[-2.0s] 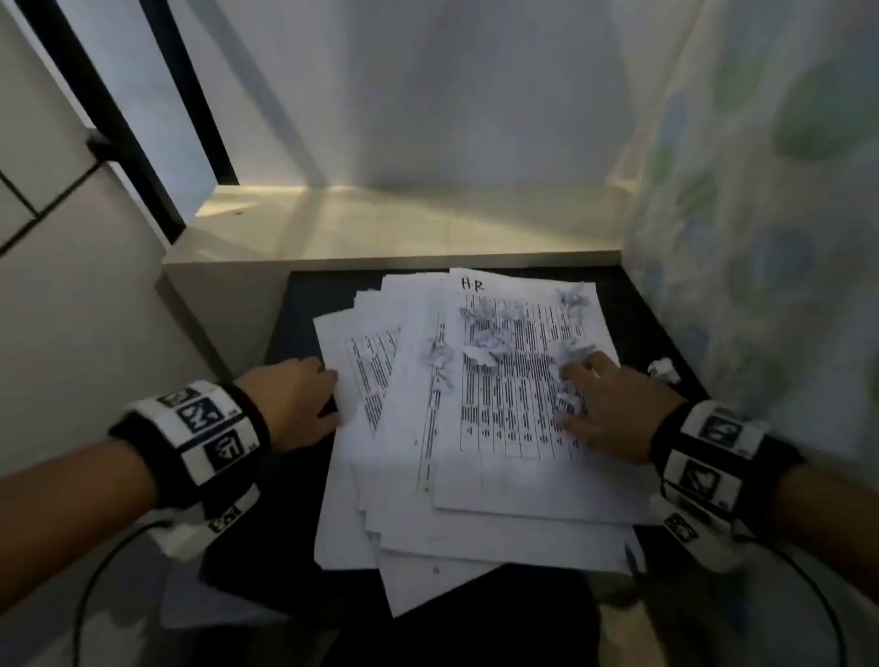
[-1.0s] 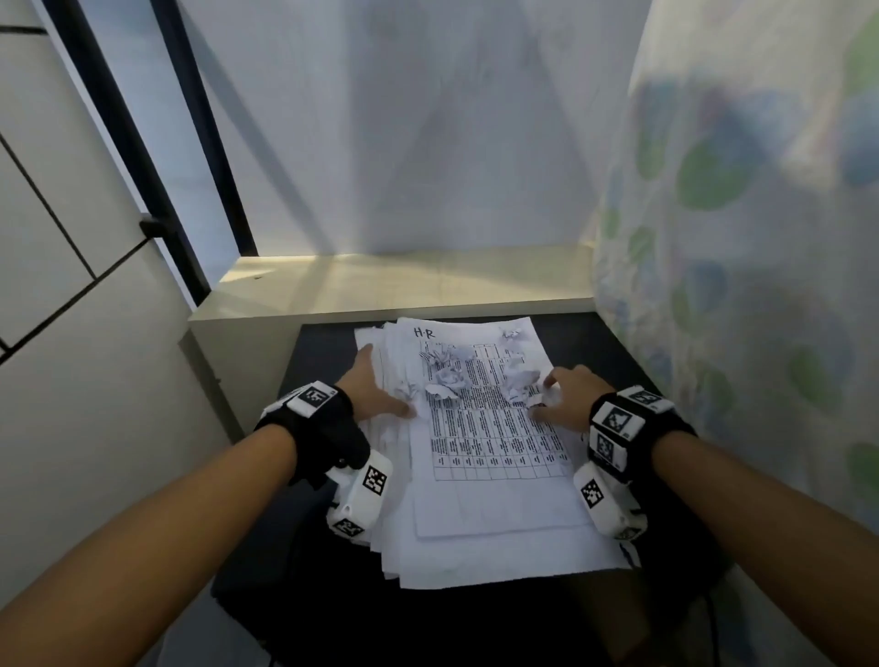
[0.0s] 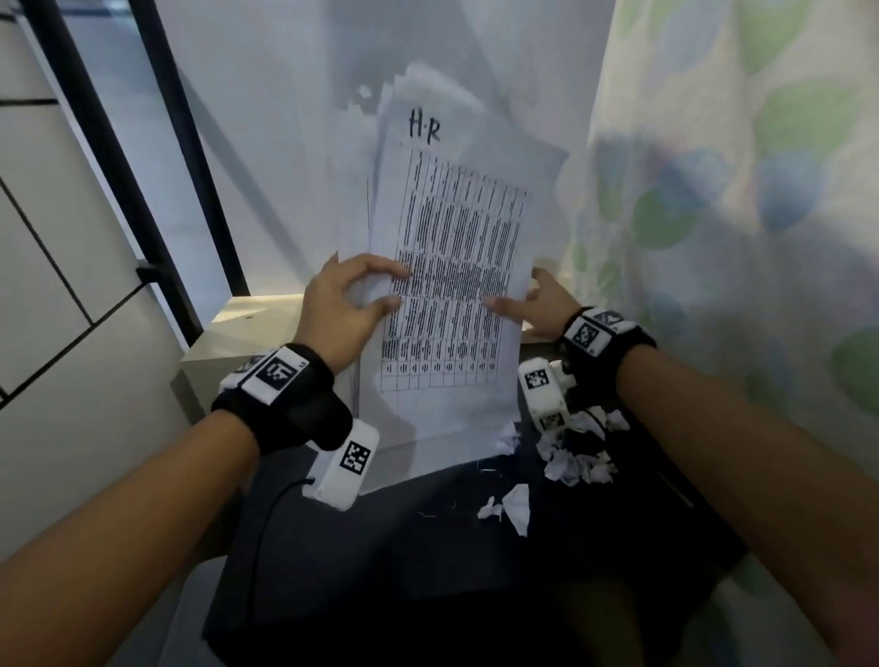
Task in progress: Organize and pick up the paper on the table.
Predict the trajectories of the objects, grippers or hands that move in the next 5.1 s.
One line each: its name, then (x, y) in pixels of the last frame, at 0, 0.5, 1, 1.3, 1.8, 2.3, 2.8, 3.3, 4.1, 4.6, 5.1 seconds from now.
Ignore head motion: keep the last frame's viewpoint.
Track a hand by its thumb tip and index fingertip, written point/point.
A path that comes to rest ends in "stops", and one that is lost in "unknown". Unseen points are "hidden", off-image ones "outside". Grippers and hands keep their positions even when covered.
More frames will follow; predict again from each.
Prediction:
stack of printed papers marked HR: (446, 282) (451, 280) (433, 282) (431, 299) (437, 307) (438, 310) (437, 319) (434, 318) (427, 305) (416, 312) (411, 325)
left hand: (409, 296)/(412, 272) (382, 301)/(401, 278) (344, 289)/(337, 187) (367, 304)/(328, 239) (366, 348)/(347, 306) (341, 369)/(342, 352) (346, 403)/(350, 408) (372, 360)/(370, 309) (348, 291)/(316, 227) (326, 256)/(310, 223) (332, 220)/(311, 147)
right hand: (480, 296)/(522, 270) (489, 271)/(515, 251) (489, 258)/(502, 235) (488, 276)/(505, 247) (499, 275)/(511, 261) (509, 277)/(507, 263) (509, 274)/(507, 264) (511, 261)/(509, 258) (501, 256)/(508, 247) (479, 259)/(480, 238) (478, 260)/(480, 246)

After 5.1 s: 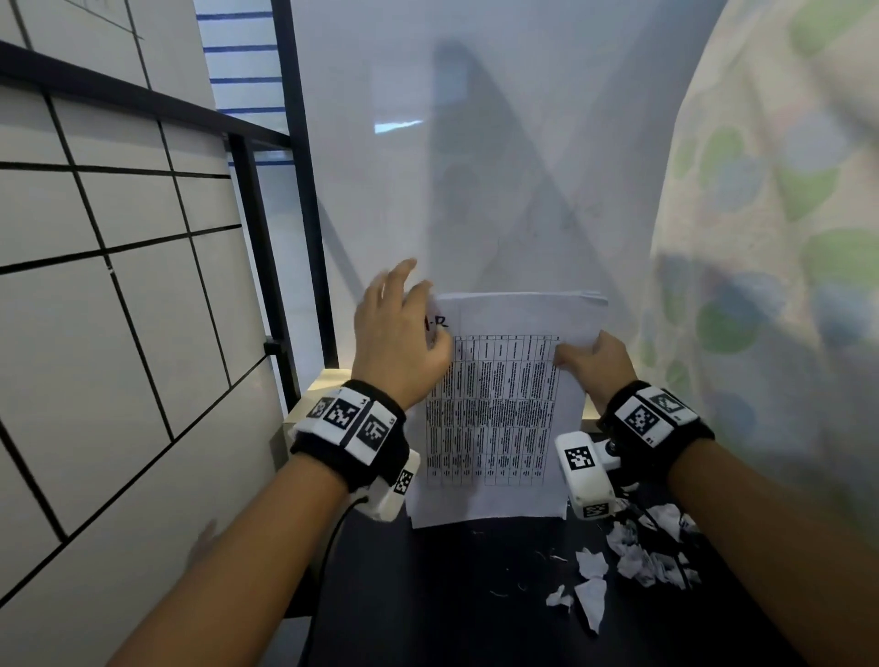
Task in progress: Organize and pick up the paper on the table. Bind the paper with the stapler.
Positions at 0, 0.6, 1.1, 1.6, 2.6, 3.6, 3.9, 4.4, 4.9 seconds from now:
black stapler: hidden hidden hidden hidden hidden (715, 559) (727, 532) (599, 267) (467, 253)
left hand: (442, 323)/(430, 271) (441, 338)/(448, 333) (435, 331)/(391, 285) (417, 366)/(412, 352) (417, 347)/(416, 344) (418, 357)/(414, 340) (419, 356)/(414, 339) (419, 354)/(419, 335) (423, 358)/(421, 345)
right hand: (553, 356)/(554, 343) (552, 351)/(546, 333) (538, 348)/(551, 338) (539, 380)/(551, 356) (541, 379)/(558, 388) (698, 591)/(720, 552) (697, 544)/(732, 538) (547, 248)/(584, 238) (430, 260)/(454, 237)

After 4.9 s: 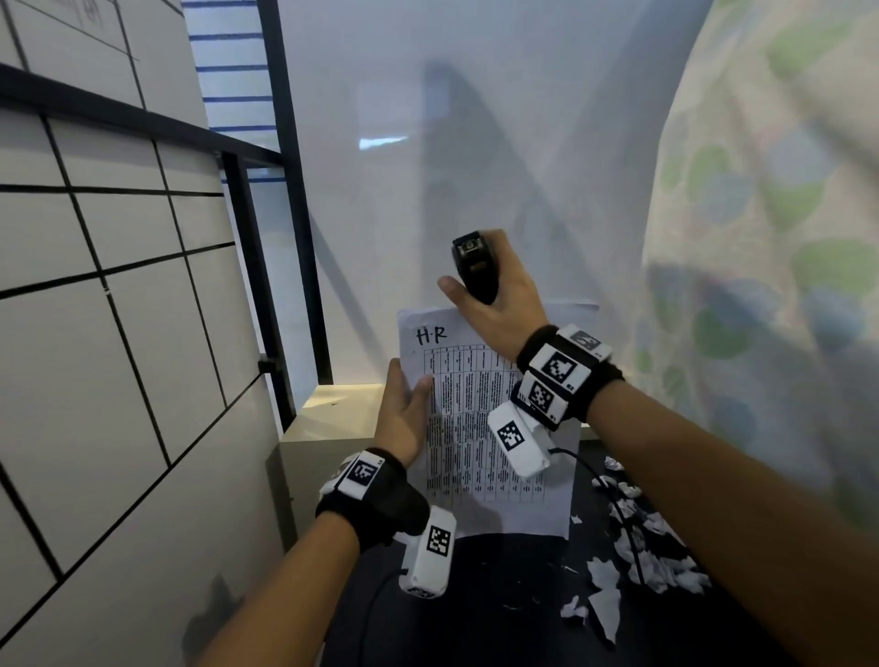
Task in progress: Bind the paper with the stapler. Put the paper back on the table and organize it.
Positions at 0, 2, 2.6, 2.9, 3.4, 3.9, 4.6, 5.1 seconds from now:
stack of printed papers marked HR: (488, 419) (494, 442) (488, 441) (489, 441) (469, 454) (486, 422) (491, 378) (471, 390)
black stapler: (475, 268) (453, 278) (427, 282) (435, 278) (530, 258) (725, 514) hidden hidden
left hand: (429, 373)/(427, 360) (443, 380)/(450, 368) (441, 363)/(447, 368) (445, 367)/(452, 357) (433, 367)/(447, 361) (425, 346)/(428, 339) (413, 284)/(422, 274) (370, 264)/(370, 251)
right hand: (439, 276)/(461, 253) (429, 251)/(441, 269) (398, 257)/(418, 282) (408, 256)/(426, 283) (526, 201)/(522, 228) (695, 532)/(735, 524) (572, 440)/(609, 387) (529, 429)/(537, 406)

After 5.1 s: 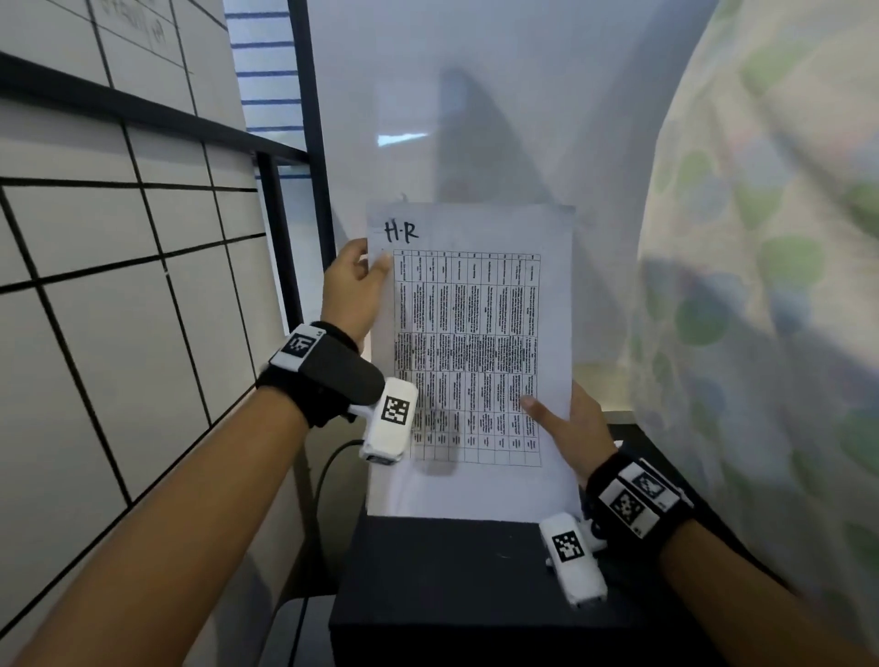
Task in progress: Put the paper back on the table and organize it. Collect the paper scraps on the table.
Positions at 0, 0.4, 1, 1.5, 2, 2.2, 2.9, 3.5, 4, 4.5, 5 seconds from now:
stack of printed papers marked HR: (471, 360) (480, 386) (483, 379) (425, 532) (402, 513) (381, 497) (450, 508) (446, 498) stops
large bunch of crumpled paper scraps: (627, 516) (627, 516) (627, 516) (627, 516) (627, 516) (627, 516) (627, 516) (627, 516) (627, 516) (626, 507) (650, 490)
small bunch of torn paper scraps: (585, 547) (585, 547) (585, 547) (585, 547) (585, 547) (585, 547) (585, 547) (585, 547) (585, 547) (610, 541) (597, 504)
left hand: (389, 251)/(389, 241) (404, 248)/(409, 226) (407, 240)/(399, 262) (365, 430)/(363, 432) (362, 512)/(355, 472) (351, 493)/(339, 452) (403, 491)/(374, 465) (396, 591)/(396, 520) (518, 555)/(503, 486) (621, 576)/(599, 523) (580, 489)/(596, 498)
right hand: (520, 396)/(529, 378) (540, 416)/(545, 394) (544, 412)/(548, 393) (481, 524)/(485, 514) (455, 502)/(456, 505) (437, 513)/(437, 510) (505, 541)/(523, 490) (500, 592)/(489, 540) (598, 545)/(587, 493) (614, 534)/(614, 520) (644, 481)/(639, 481)

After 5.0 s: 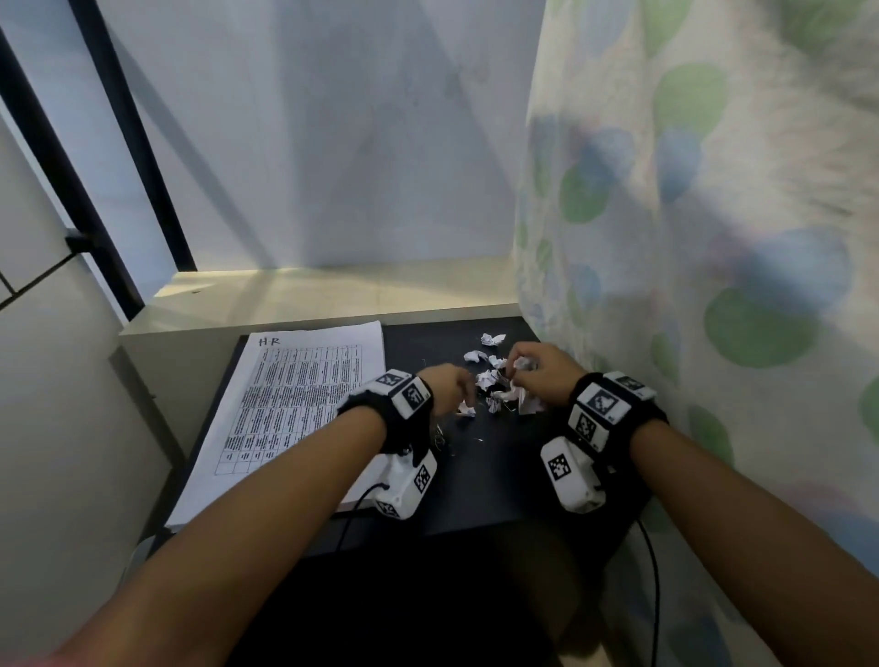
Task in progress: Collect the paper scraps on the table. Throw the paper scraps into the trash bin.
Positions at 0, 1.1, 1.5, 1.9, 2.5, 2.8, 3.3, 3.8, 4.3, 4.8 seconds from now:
large bunch of crumpled paper scraps: (514, 392) (512, 379) (507, 346) (463, 355) (485, 362) (499, 380) (443, 379) (140, 473) (24, 501) (28, 505)
small bunch of torn paper scraps: (464, 408) (464, 364) (464, 351) (314, 354) (427, 445) (441, 442) (346, 393) (64, 514) (134, 601) (181, 658)
left hand: (451, 393)/(468, 399) (498, 403)/(488, 364) (467, 359)/(457, 347) (347, 363)/(334, 359) (442, 442)/(436, 417) (449, 453)/(452, 438) (369, 402)/(356, 396) (113, 493)/(98, 512) (157, 586)/(157, 568) outside
right hand: (516, 377)/(510, 379) (516, 394)/(516, 393) (501, 370)/(500, 363) (468, 376)/(465, 371) (492, 369)/(478, 370) (479, 399)/(494, 395) (447, 381)/(440, 383) (205, 443)/(190, 457) (121, 487)/(98, 499) (122, 494)/(106, 503)

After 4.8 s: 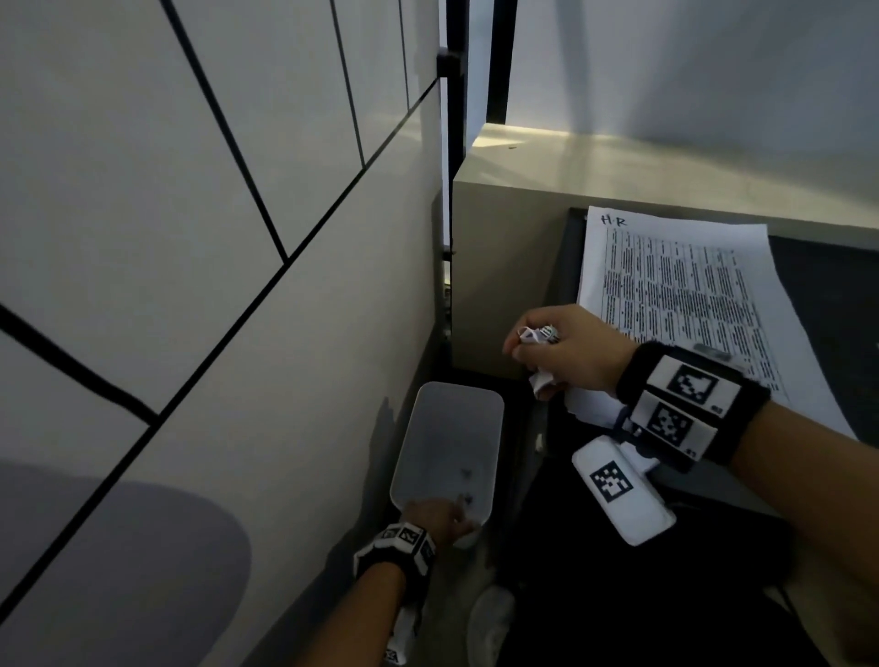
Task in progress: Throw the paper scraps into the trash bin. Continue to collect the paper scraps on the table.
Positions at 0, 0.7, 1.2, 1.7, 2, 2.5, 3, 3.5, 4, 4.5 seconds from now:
large bunch of crumpled paper scraps: (538, 344) (442, 494) hidden hidden hidden hidden hidden hidden hidden hidden
left hand: (476, 522)/(459, 528) (439, 566)/(431, 562) (428, 559)/(432, 564) (453, 507)/(444, 500) (548, 344)/(548, 335) outside outside outside outside outside/(866, 333)
right hand: (516, 349)/(508, 354) (415, 492)/(427, 503) (442, 480)/(441, 486) (467, 459)/(448, 433) (861, 402)/(816, 369) outside outside outside outside outside

